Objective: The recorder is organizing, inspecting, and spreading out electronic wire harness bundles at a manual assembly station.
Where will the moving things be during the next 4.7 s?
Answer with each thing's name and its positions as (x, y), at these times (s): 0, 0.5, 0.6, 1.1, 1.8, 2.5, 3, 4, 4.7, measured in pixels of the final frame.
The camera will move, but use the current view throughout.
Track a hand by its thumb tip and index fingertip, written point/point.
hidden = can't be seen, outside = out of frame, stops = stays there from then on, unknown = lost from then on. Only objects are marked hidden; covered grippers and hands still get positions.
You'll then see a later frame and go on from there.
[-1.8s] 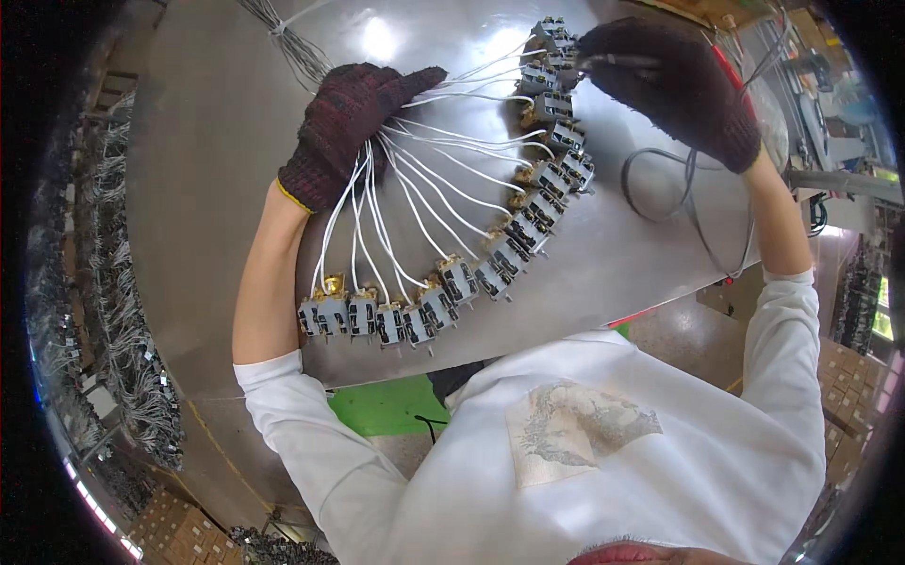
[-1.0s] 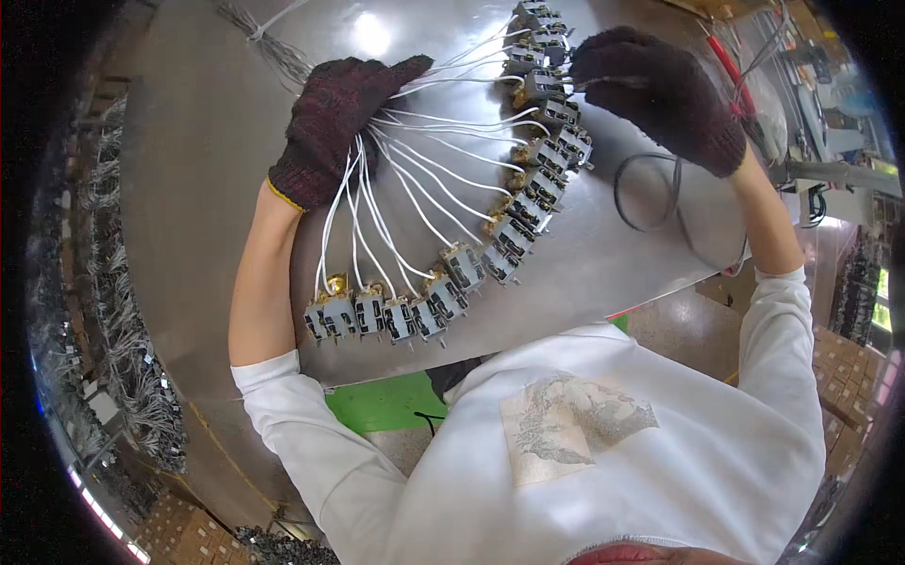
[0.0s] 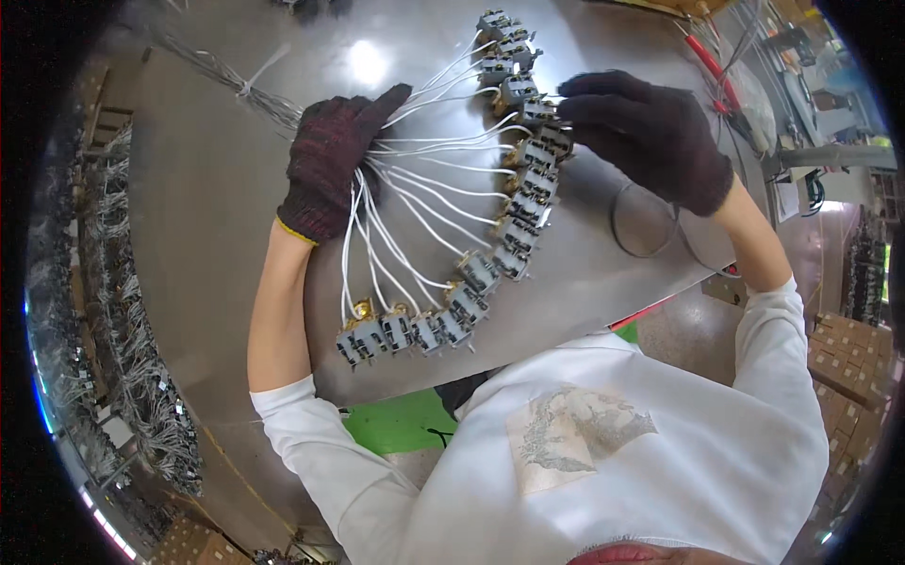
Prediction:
wire harness bundle with white leads and grey switches: (431, 177) (438, 172) (439, 168) (442, 164) (445, 156) (445, 147) (443, 146) (444, 139) (443, 126)
black test probe with cable: (587, 113) (595, 125) (595, 116) (586, 120) (586, 125) (580, 135) (573, 129) (585, 165) (561, 134)
left hand: (365, 138)/(400, 87) (368, 134)/(403, 79) (369, 136)/(400, 78) (370, 145)/(396, 76) (364, 128)/(393, 72) (366, 134)/(390, 68) (367, 133)/(385, 68) (351, 122)/(374, 67) (354, 135)/(348, 74)
right hand: (586, 135)/(570, 112) (603, 150)/(583, 129) (601, 141)/(582, 121) (593, 149)/(573, 131) (594, 154)/(575, 136) (583, 151)/(562, 134) (586, 152)/(558, 135) (586, 188)/(566, 164) (566, 155)/(539, 133)

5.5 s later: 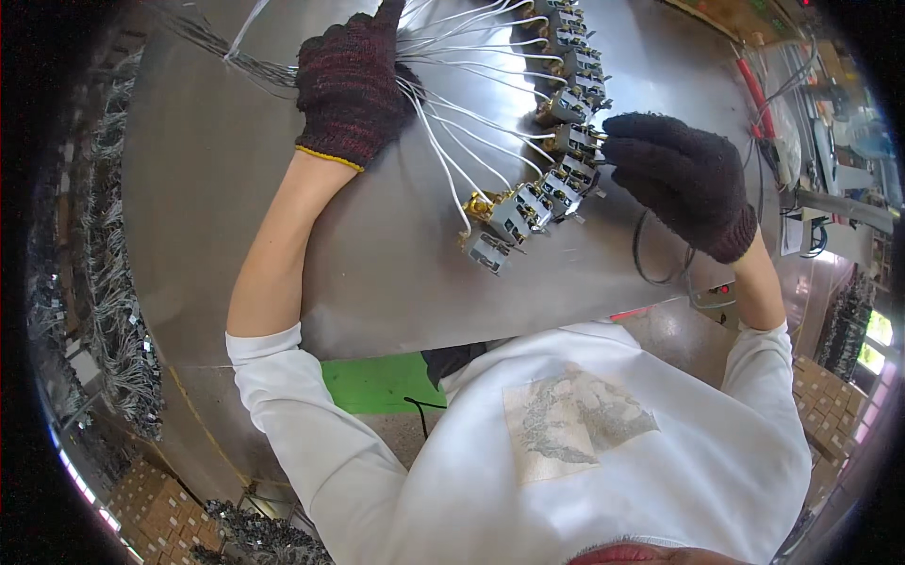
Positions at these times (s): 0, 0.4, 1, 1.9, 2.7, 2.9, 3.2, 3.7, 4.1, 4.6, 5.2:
wire harness bundle with white leads and grey switches: (481, 82) (480, 83) (483, 79) (482, 81) (492, 27) (493, 30) (495, 35) (512, 46) (562, 104) (571, 110) (575, 113)
black test probe with cable: (625, 150) (632, 170) (617, 158) (612, 164) (623, 120) (628, 126) (623, 130) (617, 135) (630, 135) (609, 149) (617, 160)
left hand: (383, 67)/(391, 4) (378, 63)/(384, 4) (386, 63)/(395, 3) (380, 67)/outside (512, 211)/(559, 97) (525, 208)/(567, 94) (530, 212)/(573, 93) (532, 207)/(576, 94) (548, 207)/(572, 87) (553, 201)/(574, 81) (552, 211)/(572, 84)
right hand: (627, 172)/(609, 147) (630, 186)/(619, 158) (621, 178)/(607, 158) (608, 191)/(603, 156) (628, 145)/(610, 122) (628, 142)/(616, 115) (632, 149)/(615, 126) (631, 158)/(611, 135) (636, 154)/(616, 128) (618, 167)/(598, 142) (616, 182)/(600, 156)

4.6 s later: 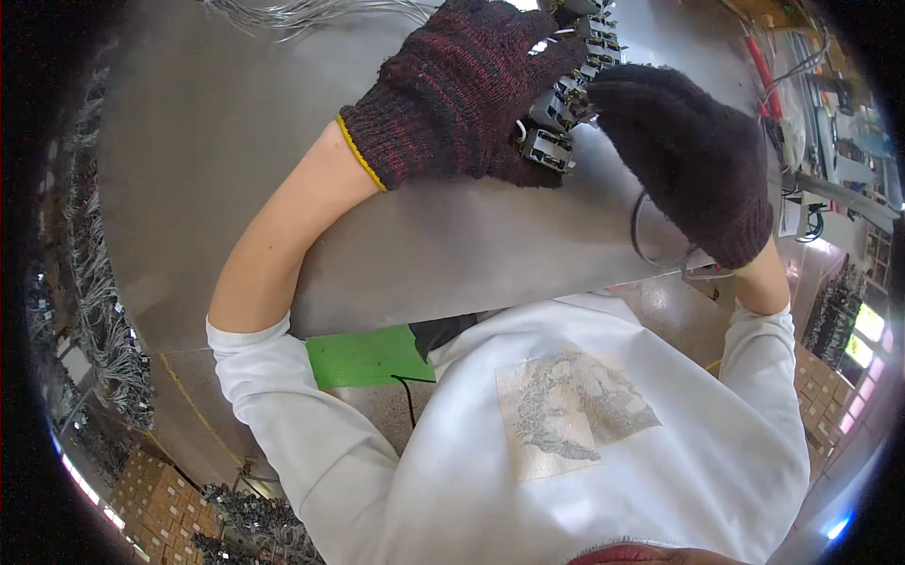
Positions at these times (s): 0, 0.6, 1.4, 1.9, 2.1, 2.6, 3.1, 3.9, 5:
wire harness bundle with white leads and grey switches: (573, 64) (577, 67) (575, 69) (579, 60) outside outside (459, 22) hidden hidden
black test probe with cable: (615, 106) (625, 119) (605, 157) (600, 153) (698, 99) (659, 21) (662, 27) (666, 36) hidden
left hand: (550, 161)/(576, 34) (550, 172)/(575, 37) (552, 161)/(579, 34) (534, 143)/(578, 40) (501, 151)/(557, 22) (424, 6)/outside outside outside outside
right hand: (624, 127)/(604, 97) (622, 142)/(606, 112) (610, 178)/(595, 147) (624, 190)/(600, 165) (681, 109)/(676, 87) (619, 13)/outside (407, 26)/outside unknown

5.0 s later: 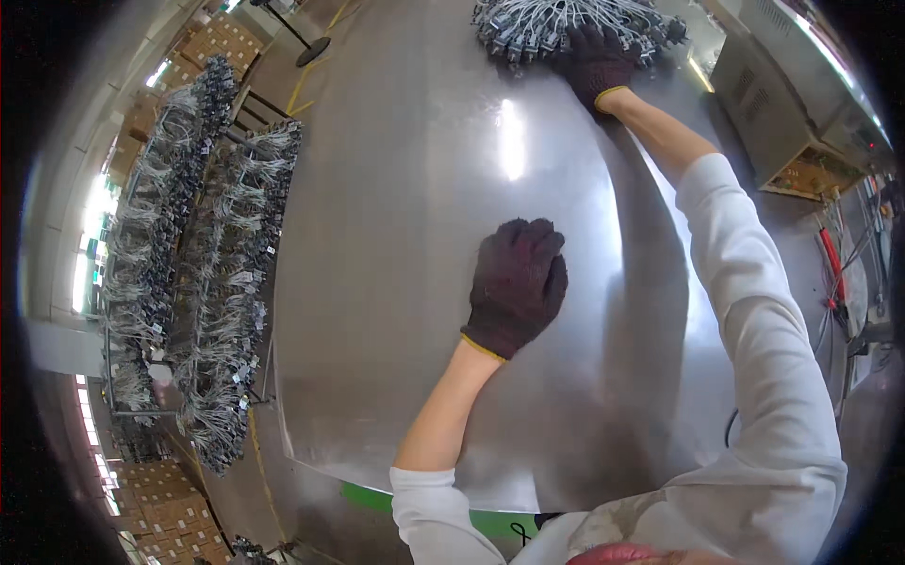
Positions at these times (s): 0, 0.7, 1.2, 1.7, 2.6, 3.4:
left hand: (558, 265)/(558, 239) (558, 246)/(556, 234) (500, 295)/(500, 277) (302, 441)/(287, 426) (396, 463)/(362, 449) (416, 444)/(397, 432)
right hand: (556, 61)/(571, 30) (546, 152)/(544, 130) (514, 266)/(494, 237) (387, 433)/(362, 412) (287, 428)/(274, 407) (299, 381)/(292, 362)

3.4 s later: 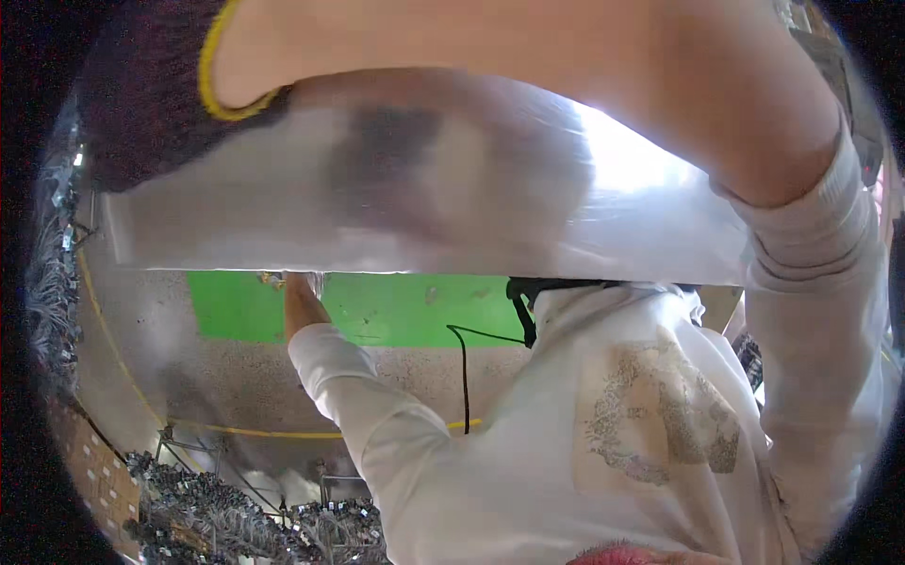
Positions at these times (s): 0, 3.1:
left hand: (291, 232)/(264, 220) (449, 329)/(454, 333)
right hand: (159, 70)/(153, 45) (170, 115)/(171, 104)

